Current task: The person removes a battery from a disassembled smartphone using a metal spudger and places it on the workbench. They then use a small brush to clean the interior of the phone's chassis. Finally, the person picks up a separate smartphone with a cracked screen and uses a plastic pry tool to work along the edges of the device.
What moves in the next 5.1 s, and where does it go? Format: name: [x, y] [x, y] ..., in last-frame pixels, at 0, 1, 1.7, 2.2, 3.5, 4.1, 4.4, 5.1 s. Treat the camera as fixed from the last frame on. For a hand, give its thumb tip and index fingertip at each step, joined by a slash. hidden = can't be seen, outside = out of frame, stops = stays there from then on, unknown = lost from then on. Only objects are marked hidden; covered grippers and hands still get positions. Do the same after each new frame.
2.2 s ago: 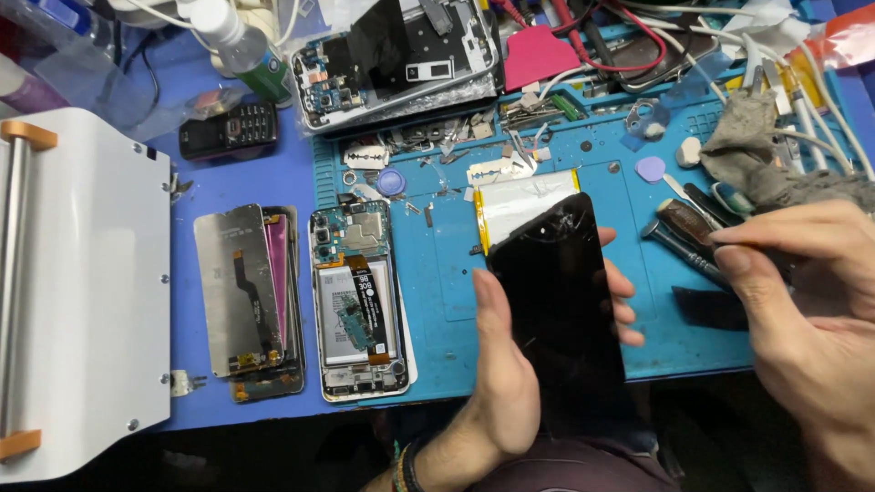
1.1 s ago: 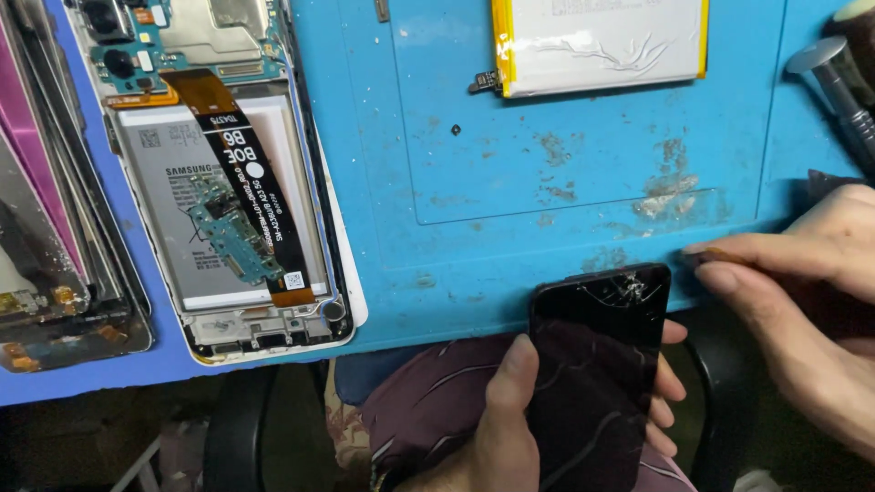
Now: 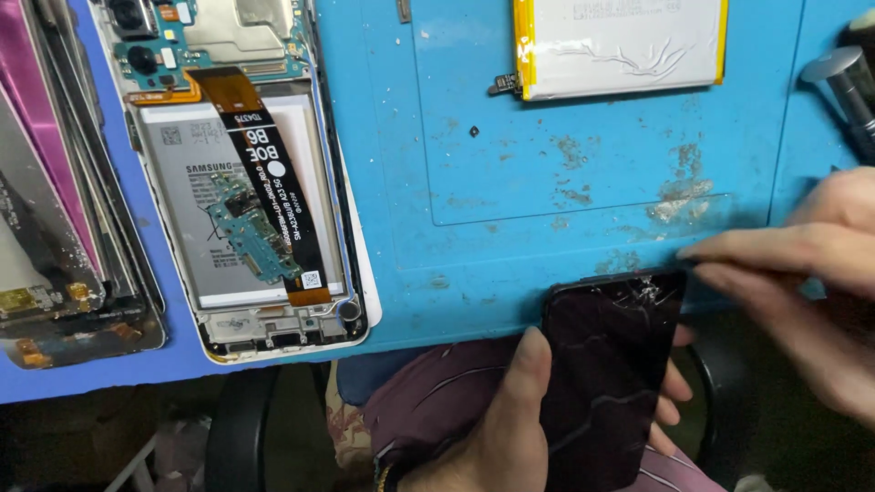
thin amber pry tool: [708, 260] [718, 256] [718, 265] hidden hidden hidden hidden [647, 256]
left hand: [523, 327]/[672, 334] [530, 332]/[676, 333] [535, 337]/[672, 334] [522, 334]/[668, 364] [519, 312]/[677, 341] [519, 312]/[677, 343] [514, 309]/[672, 341] [514, 322]/[601, 263]
right hand: [725, 278]/[707, 266] [718, 281]/[713, 264] [720, 287]/[714, 272] [709, 278]/[701, 270] [677, 274]/[684, 267] [697, 273]/[696, 274] [665, 266]/[669, 267] [649, 268]/[646, 268]

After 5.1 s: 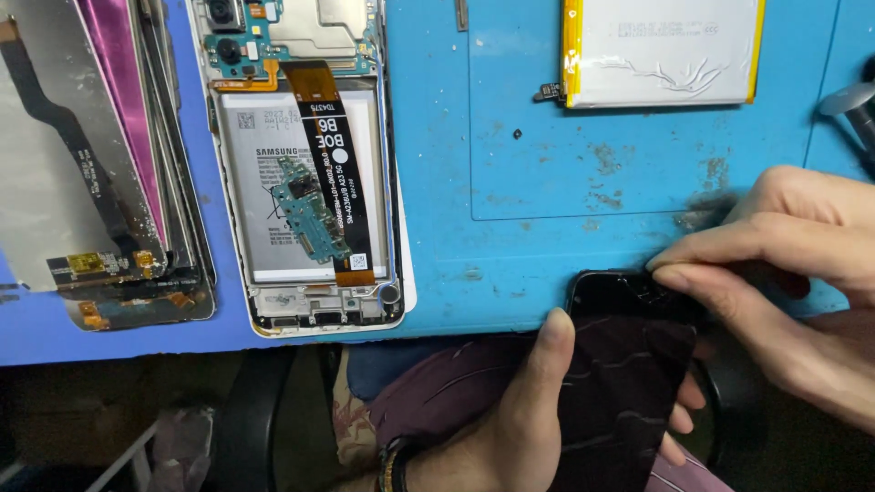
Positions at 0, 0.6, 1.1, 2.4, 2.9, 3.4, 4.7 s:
thin amber pry tool: [670, 267] hidden hidden [648, 247] [642, 242] [639, 258] hidden
left hand: [549, 316]/[625, 271] [543, 308]/[683, 345] [554, 312]/[642, 310] [545, 297]/[686, 348] [546, 296]/[682, 348] [549, 301]/[675, 354] [562, 302]/[675, 325]
right hand: [671, 278]/[668, 277] [638, 278]/[640, 278] [638, 274]/[640, 273] [643, 263]/[641, 271] [636, 258]/[635, 265] [645, 278]/[631, 272] [618, 268]/[616, 262]

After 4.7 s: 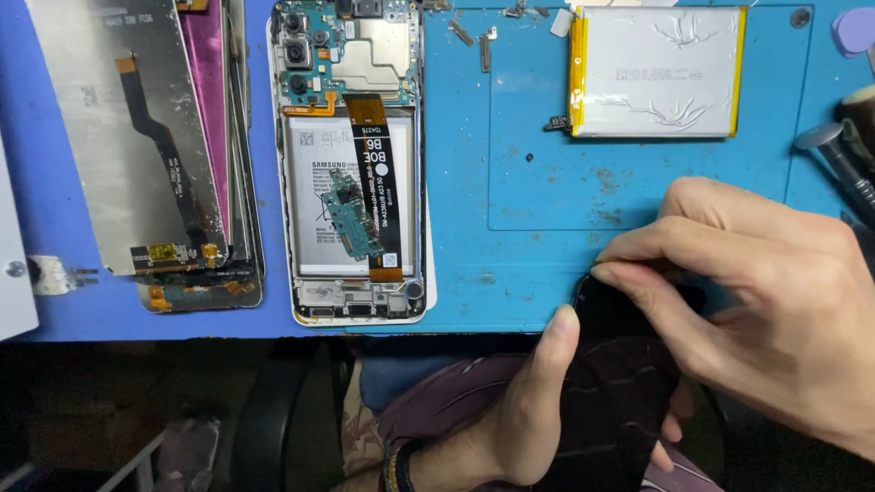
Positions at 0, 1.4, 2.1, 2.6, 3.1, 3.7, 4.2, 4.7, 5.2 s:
black smartphone with cracked screen: [621, 387] hidden hidden [593, 359] [579, 357] stops
thin amber pry tool: hidden hidden hidden hidden [636, 247] [630, 237] [627, 235] [622, 234] [605, 232]
right hand: [618, 273]/[615, 266] [604, 228]/[605, 223] [598, 222]/[605, 223] [590, 260]/[598, 251] [617, 263]/[627, 265] [626, 255]/[631, 255] [619, 253]/[626, 254] [603, 249]/[614, 252] [580, 249]/[587, 250]

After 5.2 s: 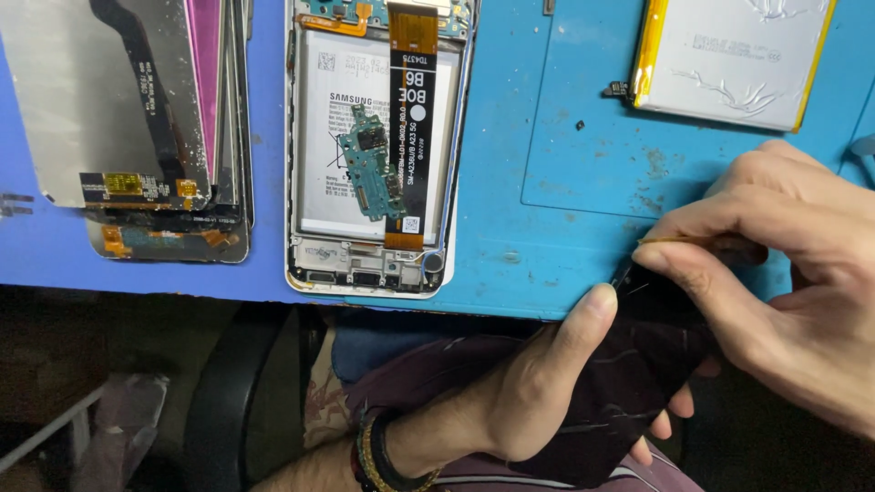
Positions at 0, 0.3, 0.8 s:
right hand: [648, 256]/[658, 259] [647, 258]/[648, 252] [660, 264]/[676, 269]

